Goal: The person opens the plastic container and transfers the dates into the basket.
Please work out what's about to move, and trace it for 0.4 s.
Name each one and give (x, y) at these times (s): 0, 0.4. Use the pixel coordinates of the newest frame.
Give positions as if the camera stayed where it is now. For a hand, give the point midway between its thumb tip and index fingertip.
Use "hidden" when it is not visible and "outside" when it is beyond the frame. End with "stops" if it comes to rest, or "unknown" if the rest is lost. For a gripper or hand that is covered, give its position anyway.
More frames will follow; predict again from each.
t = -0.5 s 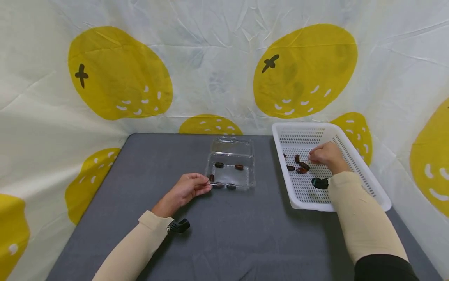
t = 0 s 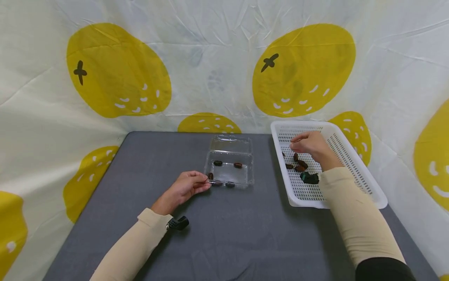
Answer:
right hand: (295, 143) (279, 138)

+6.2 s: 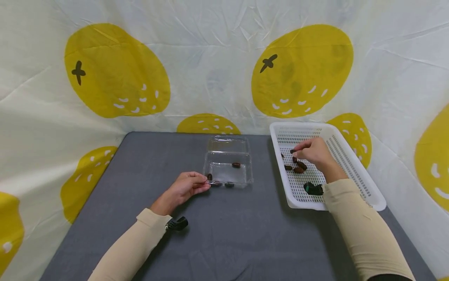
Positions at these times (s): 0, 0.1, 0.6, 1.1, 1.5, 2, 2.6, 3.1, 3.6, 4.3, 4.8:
dark brown date: (293, 151) (293, 151) (291, 154) (288, 156) (287, 166) stops
right hand: (299, 153) (299, 153) (298, 155) (296, 158) (294, 153) (277, 135) (240, 151) (220, 167) (213, 179) (214, 180) (220, 173)

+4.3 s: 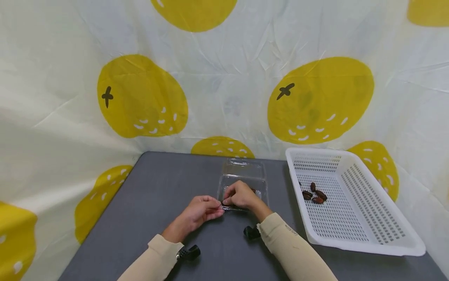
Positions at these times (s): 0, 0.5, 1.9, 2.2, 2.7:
dark brown date: (224, 201) (229, 196) (258, 166) (272, 163) (291, 161)
right hand: (228, 203) (234, 196) (264, 166) (279, 163) (299, 162)

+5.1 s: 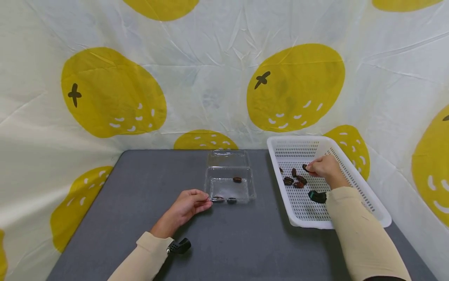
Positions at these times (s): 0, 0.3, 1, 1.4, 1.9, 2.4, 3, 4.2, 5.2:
dark brown date: (217, 199) (217, 199) (217, 199) (217, 199) (217, 199) (217, 199) (217, 199) (218, 197) (219, 185)
right hand: (313, 167) (312, 169) (309, 167) (295, 157) (270, 152) (246, 160) (228, 178) (222, 195) (225, 185)

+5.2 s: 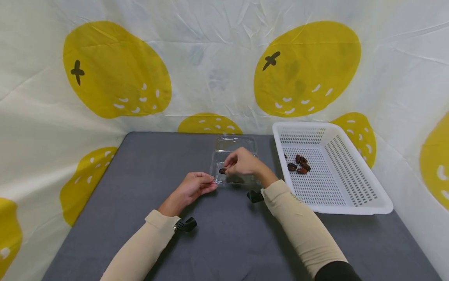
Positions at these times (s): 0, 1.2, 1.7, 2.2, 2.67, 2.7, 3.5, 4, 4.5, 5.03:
dark brown date: (223, 171) (260, 149) (278, 146) (288, 145) (292, 147) (292, 147) (292, 151) (289, 156) stops
right hand: (229, 171) (267, 150) (285, 147) (295, 146) (298, 147) (298, 147) (300, 152) (300, 152) (291, 141) (272, 134)

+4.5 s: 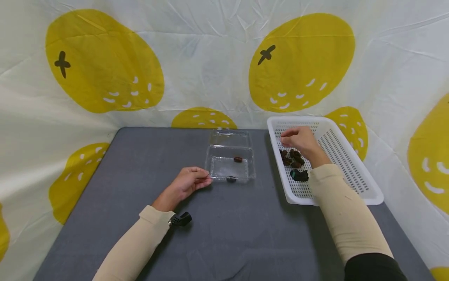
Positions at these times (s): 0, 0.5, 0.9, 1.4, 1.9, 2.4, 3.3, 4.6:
dark brown date: (231, 180) (231, 180) (231, 180) (231, 180) (231, 180) (230, 177) (225, 170) (263, 151)
right hand: (286, 138) (266, 132) (253, 141) (237, 160) (233, 171) (233, 177) (228, 170) (267, 150)

